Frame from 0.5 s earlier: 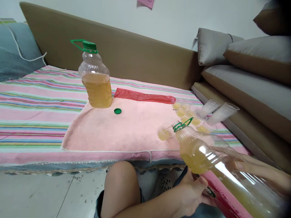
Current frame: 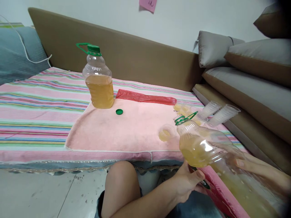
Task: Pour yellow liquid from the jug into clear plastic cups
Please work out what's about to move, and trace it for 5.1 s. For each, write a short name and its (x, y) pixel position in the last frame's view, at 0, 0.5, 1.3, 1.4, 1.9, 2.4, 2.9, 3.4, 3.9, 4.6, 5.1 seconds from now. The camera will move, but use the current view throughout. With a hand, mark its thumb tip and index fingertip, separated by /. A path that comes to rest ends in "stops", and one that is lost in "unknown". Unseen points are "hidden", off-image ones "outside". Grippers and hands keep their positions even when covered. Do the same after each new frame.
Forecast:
uncapped clear jug with green handle and pink label: (223, 167) (225, 172) (122, 98) (115, 97) (92, 101) (90, 100) (88, 98) stops
clear plastic cup: (165, 133) (165, 133) (165, 133) (165, 133) (165, 133) (165, 133) (165, 133) (165, 133) (168, 131) (171, 135) (186, 127)
left hand: (200, 175)/(206, 163) (203, 193)/(202, 151) (85, 141)/(81, 130) (92, 142)/(83, 131) unknown

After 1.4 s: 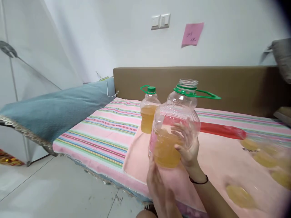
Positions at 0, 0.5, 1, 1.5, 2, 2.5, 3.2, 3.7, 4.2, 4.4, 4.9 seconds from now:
uncapped clear jug with green handle and pink label: (175, 128) (148, 127) (146, 125) (145, 123) stops
clear plastic cup: (242, 193) (242, 193) (242, 193) (242, 193) (242, 193) (251, 186) (261, 196) outside outside outside outside
right hand: (175, 144)/(187, 118) (146, 135)/(158, 118) unknown

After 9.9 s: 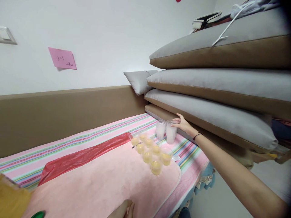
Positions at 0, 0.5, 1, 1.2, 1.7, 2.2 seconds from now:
clear plastic cup: (172, 126) (172, 126) (170, 117) (154, 135) (118, 208) outside
right hand: (170, 125)/(175, 114) (171, 126)/(176, 112) (169, 119)/(175, 98) (154, 142)/(156, 110) outside/(121, 169) outside/(120, 181)

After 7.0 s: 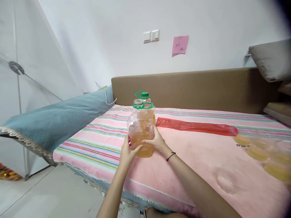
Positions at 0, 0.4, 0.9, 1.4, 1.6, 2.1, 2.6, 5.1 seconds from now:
uncapped clear jug with green handle and pink label: (141, 131) (150, 132) hidden hidden hidden hidden hidden hidden
left hand: (142, 144)/(133, 131) (149, 150)/(136, 130) unknown
right hand: (141, 140)/(147, 123) (149, 141)/(158, 121) unknown

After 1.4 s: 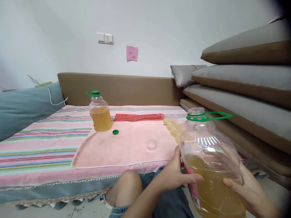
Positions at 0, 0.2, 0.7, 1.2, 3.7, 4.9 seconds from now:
uncapped clear jug with green handle and pink label: (211, 168) (206, 171) (192, 170) (200, 178) (197, 171) (195, 170)
left hand: (206, 183)/(189, 144) (199, 181)/(188, 148) (179, 173)/(182, 155) (178, 172)/(191, 169) (173, 168)/(190, 165) (171, 167)/(191, 163)
right hand: (220, 172)/(217, 142) (212, 172)/(212, 145) (195, 171)/(197, 148) (198, 167)/(196, 147) (188, 159)/(185, 141) unknown

